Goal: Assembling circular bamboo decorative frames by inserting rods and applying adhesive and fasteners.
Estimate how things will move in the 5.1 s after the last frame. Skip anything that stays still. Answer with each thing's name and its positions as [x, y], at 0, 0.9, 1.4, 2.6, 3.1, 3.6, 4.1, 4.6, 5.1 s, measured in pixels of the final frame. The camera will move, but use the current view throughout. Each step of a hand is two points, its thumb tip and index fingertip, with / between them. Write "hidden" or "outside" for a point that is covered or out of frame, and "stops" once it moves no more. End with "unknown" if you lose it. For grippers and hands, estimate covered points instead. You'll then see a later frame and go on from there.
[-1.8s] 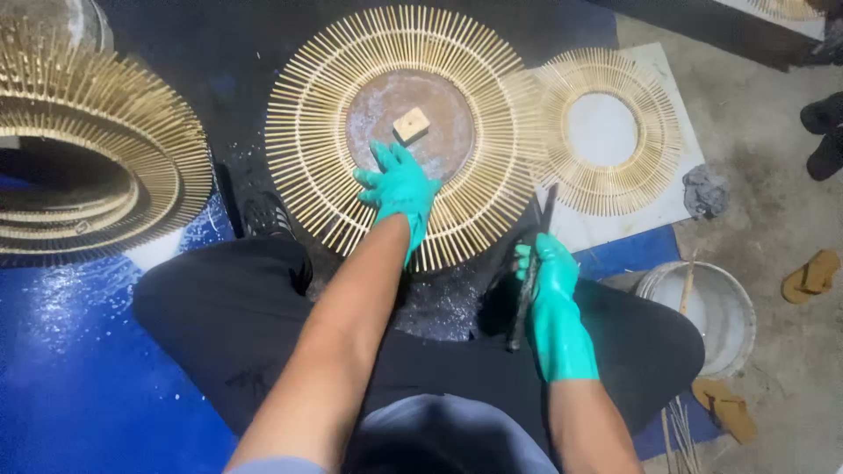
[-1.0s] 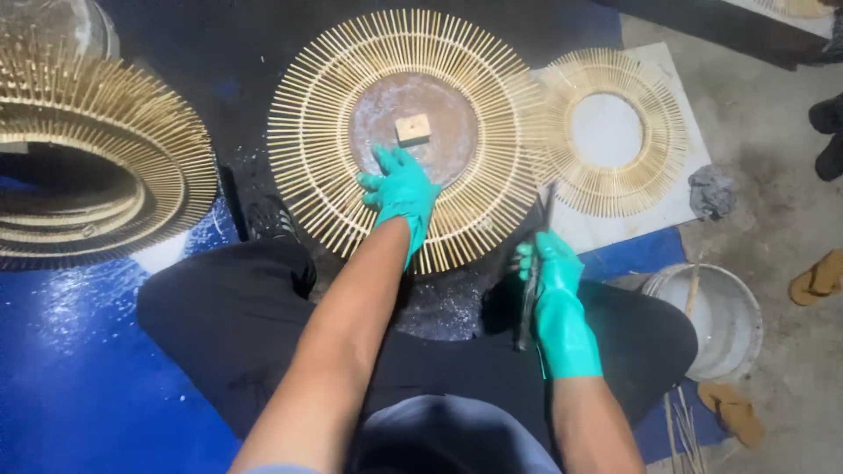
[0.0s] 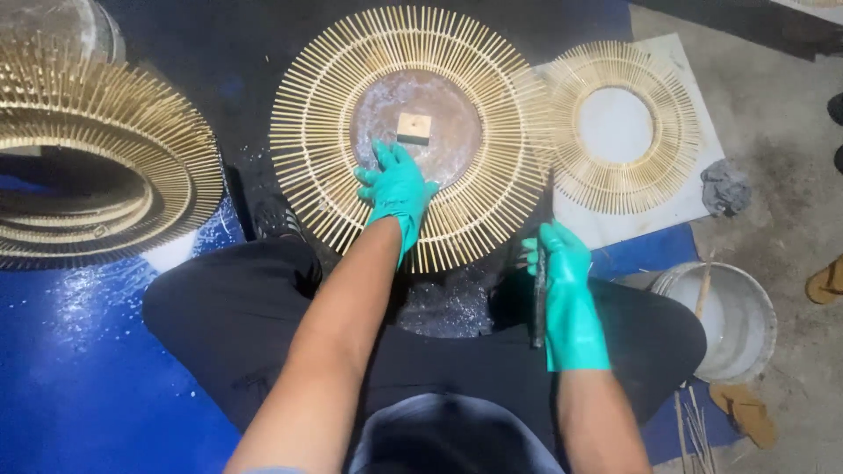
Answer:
bamboo sunburst ring frame: [415, 132] [416, 135] [413, 133] [417, 130] [415, 132] [438, 135] [460, 136] [464, 139] [436, 147]
long dark metal blade tool: [543, 263] [549, 261] [553, 267] [553, 272] [551, 262] [568, 166] [493, 110] [470, 119] [472, 126]
round turntable with wooden centre block: [414, 129] [414, 132] [415, 129] [423, 127] [423, 128] [425, 146] stops
left hand: [436, 188]/[391, 144] [416, 179]/[385, 143] [429, 188]/[389, 140] [431, 186]/[389, 142] [405, 192]/[384, 157] [332, 212]/[340, 200] [352, 218]/[353, 205] [351, 222]/[351, 211] [329, 228]/[334, 212]
right hand: [544, 227]/[540, 222] [554, 230]/[546, 227] [551, 226]/[545, 221] [553, 225]/[549, 218] [555, 224]/[555, 214] [541, 170]/[554, 149] [465, 130]/[481, 109] [438, 136]/[448, 124] [439, 138]/[447, 124]

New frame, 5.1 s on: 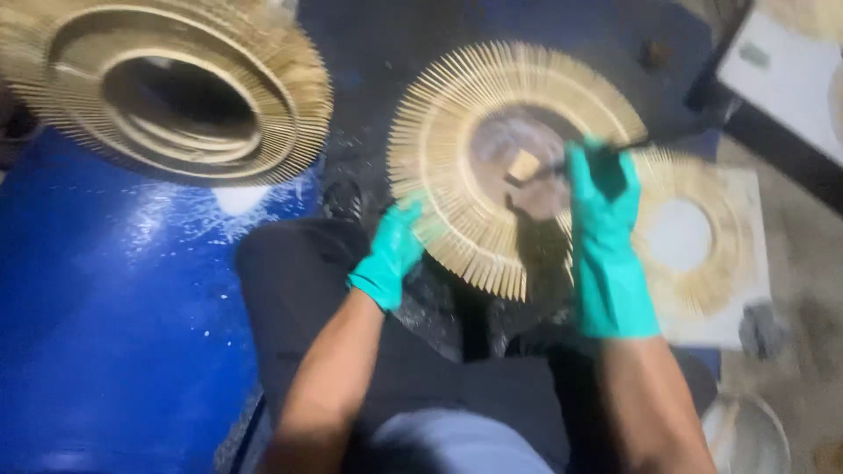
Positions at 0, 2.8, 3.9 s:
bamboo sunburst ring frame: [519, 166] [692, 235] [692, 235]
bamboo sunburst ring frame: [178, 100] [116, 133] [558, 131]
long dark metal blade tool: [609, 151] [659, 126] [681, 257]
left hand: [416, 202]/[423, 190] [105, 82]/[112, 81] [597, 239]/[589, 210]
right hand: [570, 152]/[583, 141] [698, 138]/[677, 141] [691, 226]/[665, 230]

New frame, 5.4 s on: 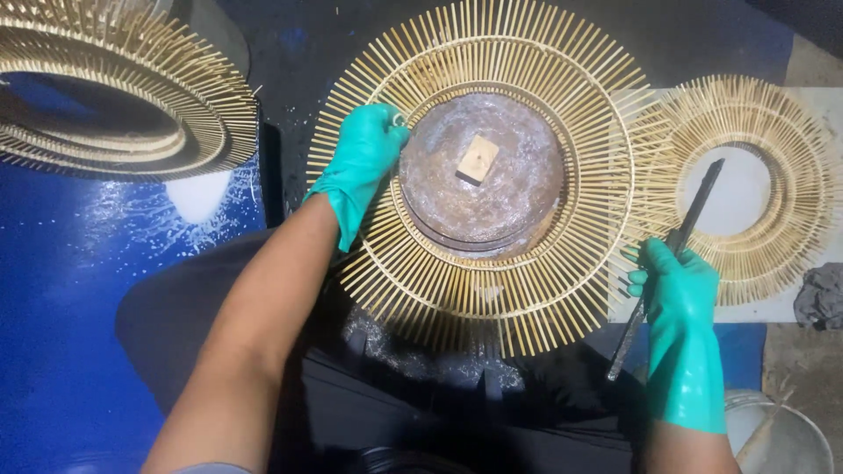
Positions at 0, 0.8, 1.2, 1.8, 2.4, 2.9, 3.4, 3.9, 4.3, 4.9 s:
bamboo sunburst ring frame: [482, 174] [483, 177] [489, 179] [493, 172] [514, 167] [505, 173] [496, 171] [487, 163] [485, 173] [474, 178]
long dark metal blade tool: [666, 266] [666, 248] [676, 235] [787, 262] outside outside outside outside [821, 465] [821, 465]
round turntable with wooden centre block: [478, 163] [478, 163] [478, 163] [494, 168] [516, 169] [510, 175] [499, 173] [491, 158] stops
left hand: [405, 130]/[401, 126] [401, 129]/[398, 134] [401, 150]/[401, 160] [491, 242]/[460, 157] [425, 200]/[404, 159] [417, 202]/[418, 188] [391, 206]/[389, 191] [314, 180]/[318, 184] [321, 183]/[331, 192] [412, 156]/[396, 139]
right hand: [653, 241]/[648, 245] [649, 228]/[649, 230] [658, 222]/[657, 222] [783, 228]/[746, 229] outside outside unknown

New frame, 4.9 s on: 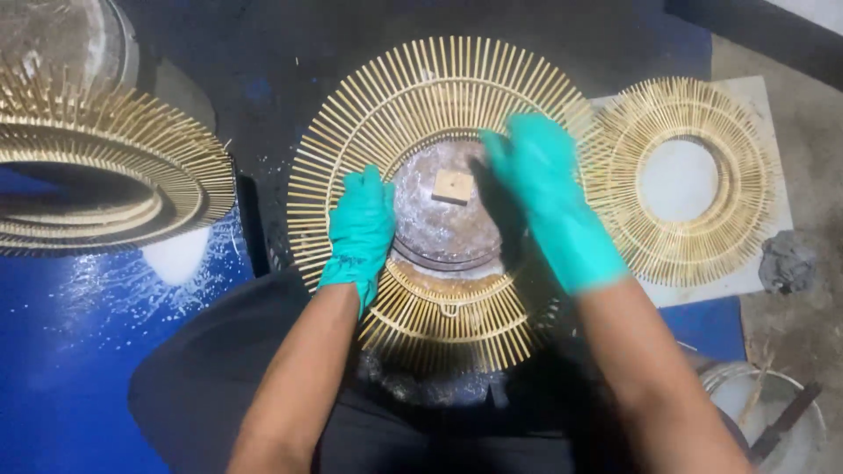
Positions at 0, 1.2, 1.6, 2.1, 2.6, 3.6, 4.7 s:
bamboo sunburst ring frame: [450, 204] [473, 193] [469, 214] [490, 205] [495, 217] [457, 220] [483, 203]
left hand: [390, 189]/[372, 175] [437, 135]/[434, 124] [454, 141]/[463, 127] [436, 150]/[443, 137] [437, 144]/[442, 132] [463, 140]/[453, 135] [426, 159]/[412, 149]
right hand: [489, 141]/[515, 138] [615, 232]/[633, 238] [519, 153]/[541, 164] [617, 151]/[631, 143] [652, 215]/[652, 226] [477, 139]/[501, 148] [648, 217]/[641, 226]

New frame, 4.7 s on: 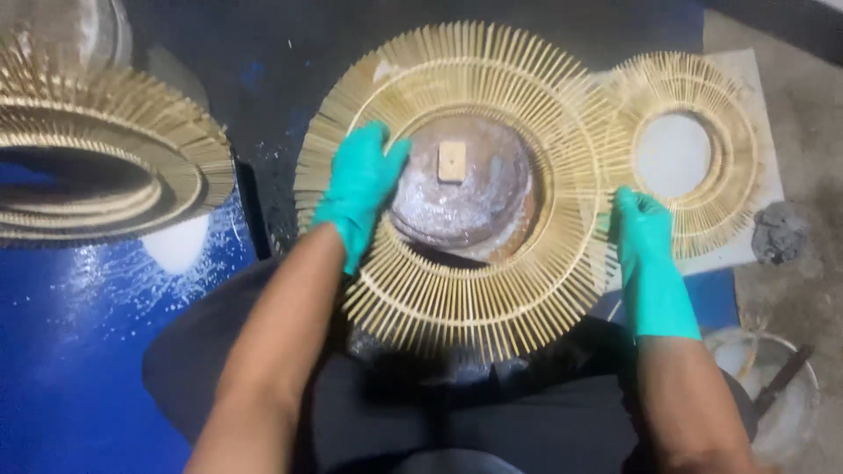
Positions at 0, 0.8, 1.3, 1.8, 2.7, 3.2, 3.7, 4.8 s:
bamboo sunburst ring frame: [464, 190] [447, 206] [467, 182] [459, 183] [445, 176] [443, 179] [423, 186] [451, 124]
left hand: [405, 146]/[391, 137] [401, 147]/[387, 157] [373, 167]/[383, 156] [375, 210]/[373, 197] [318, 207]/[280, 183] [303, 221]/[300, 220] [283, 206]/[291, 209] [171, 206]/[195, 182]
right hand: [623, 196]/[617, 206] [495, 130]/[520, 142] [610, 199]/[630, 201] [587, 213]/[607, 208] [572, 186]/[590, 181] [584, 177]/[612, 158] [413, 366]/[408, 294] unknown

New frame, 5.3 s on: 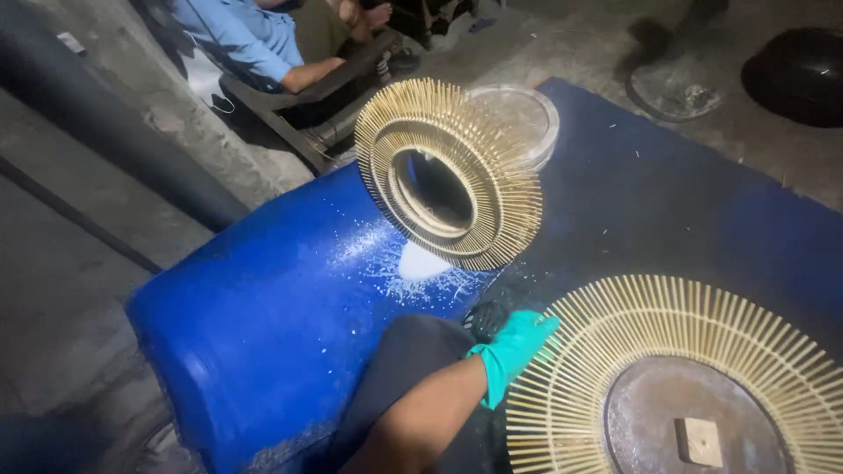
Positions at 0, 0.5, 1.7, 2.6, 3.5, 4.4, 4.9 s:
bamboo sunburst ring frame: [698, 428] [692, 447] [649, 420] [647, 422] [654, 417] [666, 413] [661, 415]
round turntable with wooden centre block: [698, 438] [698, 438] [663, 415] [659, 421] [666, 415] [679, 413] [675, 415]
left hand: [553, 322]/[551, 327] [562, 334]/[545, 309] [581, 462]/[616, 385] [569, 436]/[594, 361] [576, 439]/[620, 364] [581, 428]/[599, 354] [592, 453]/[603, 365]

